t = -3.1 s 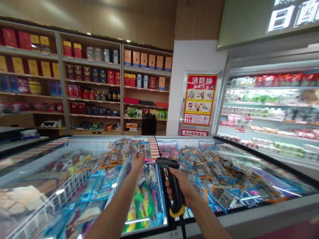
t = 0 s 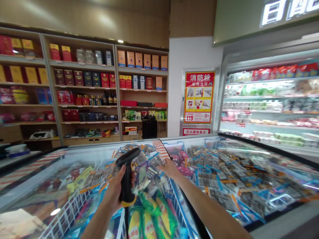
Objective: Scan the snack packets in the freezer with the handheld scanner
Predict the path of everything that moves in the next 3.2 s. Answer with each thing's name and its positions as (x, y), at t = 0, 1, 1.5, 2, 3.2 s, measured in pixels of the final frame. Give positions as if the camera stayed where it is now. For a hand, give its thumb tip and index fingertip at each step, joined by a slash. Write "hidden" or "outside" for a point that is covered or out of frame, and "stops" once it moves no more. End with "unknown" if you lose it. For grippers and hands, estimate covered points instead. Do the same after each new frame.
black and yellow handheld barcode scanner: (127, 175) (150, 174) (151, 176) (152, 175) (163, 183)
clear snack packet with blue trim: hidden (194, 155) (187, 160) (184, 164) (189, 166)
left hand: (126, 165)/(133, 168) (153, 165)/(155, 170) (158, 168)/(157, 180) (157, 168)/(158, 174) (168, 178)/(168, 185)

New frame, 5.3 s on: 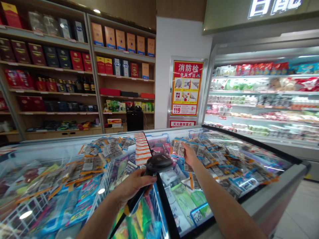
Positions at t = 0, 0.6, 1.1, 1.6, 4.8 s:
black and yellow handheld barcode scanner: (148, 178) (150, 185) (133, 175) (100, 180) outside
clear snack packet with blue trim: (178, 149) (182, 147) (185, 145) (186, 145) hidden
left hand: (156, 179)/(156, 181) (160, 181)/(158, 187) (145, 167)/(141, 177) (113, 169)/(111, 182) outside

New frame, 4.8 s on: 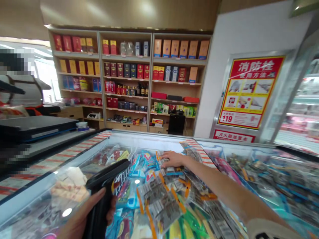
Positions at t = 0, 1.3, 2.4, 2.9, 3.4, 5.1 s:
black and yellow handheld barcode scanner: (101, 196) (166, 201) (180, 205) (230, 189) (247, 186) (256, 204)
left hand: (107, 192)/(113, 193) (174, 190)/(176, 196) (188, 190)/(189, 201) (231, 172)/(238, 182) (252, 177)/(258, 188) (274, 196)/(264, 203)
right hand: (161, 165)/(159, 158) (186, 163)/(185, 163) (221, 195)/(211, 178) unknown

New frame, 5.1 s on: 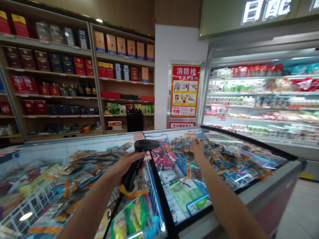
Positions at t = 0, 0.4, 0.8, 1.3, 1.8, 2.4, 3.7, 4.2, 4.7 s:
black and yellow handheld barcode scanner: (136, 163) (122, 167) (114, 166) (109, 166) (110, 165) (119, 168) (122, 172) (115, 168) (112, 167)
clear snack packet with orange trim: (189, 142) (204, 143) (195, 139) hidden hidden hidden hidden hidden hidden
clear snack packet with orange trim: (139, 183) (139, 183) (139, 183) (139, 183) (148, 170) (166, 154) (177, 152) (172, 150) hidden
left hand: (146, 154)/(144, 161) (131, 157)/(131, 165) (124, 158)/(123, 166) (122, 156)/(119, 163) (122, 156)/(120, 166) (130, 159)/(127, 168) (134, 161)/(132, 171) (126, 158)/(124, 167) (122, 156)/(121, 163)
right hand: (193, 140)/(192, 138) (208, 143)/(210, 138) (195, 141)/(197, 138) (138, 181)/(152, 174) (157, 165)/(158, 165) (169, 147)/(168, 148) (178, 145)/(178, 151) (169, 150)/(170, 146) (129, 202)/(139, 181)

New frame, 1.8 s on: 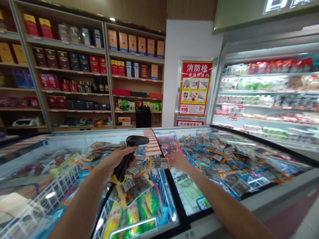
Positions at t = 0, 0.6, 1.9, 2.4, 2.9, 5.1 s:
black and yellow handheld barcode scanner: (128, 155) (135, 158) (138, 162) (132, 158) (128, 157) (145, 172)
clear snack packet with orange trim: (159, 163) (177, 150) (187, 149) (182, 146) hidden hidden
left hand: (139, 148)/(136, 157) (145, 151)/(142, 159) (149, 153)/(147, 162) (141, 150)/(139, 158) (137, 148)/(136, 154) (157, 172)/(153, 174)
right hand: (167, 160)/(168, 160) (179, 144)/(178, 144) (188, 143)/(188, 148) (179, 146)/(180, 142) (143, 190)/(151, 173) unknown

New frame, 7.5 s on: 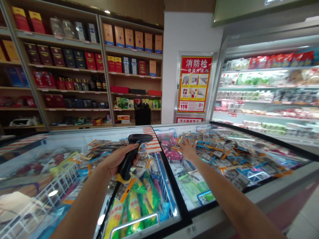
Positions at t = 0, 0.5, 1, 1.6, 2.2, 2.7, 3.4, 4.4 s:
black and yellow handheld barcode scanner: (131, 155) (126, 155) (113, 169) (131, 159) (130, 159) (130, 158) (136, 160) (137, 162)
clear snack packet with dark contents: hidden (139, 163) (134, 161) (146, 154) (147, 154) (159, 149) (173, 142) (171, 142)
left hand: (139, 146)/(139, 152) (134, 146)/(133, 154) (125, 157)/(124, 166) (136, 152)/(138, 159) (136, 150)/(138, 161) (138, 149)/(139, 158) (146, 156)/(142, 166) (148, 162)/(145, 164)
right hand: (180, 149)/(178, 145) (158, 156)/(158, 153) (141, 159)/(142, 155) (154, 151)/(154, 149) (152, 160)/(149, 151) unknown

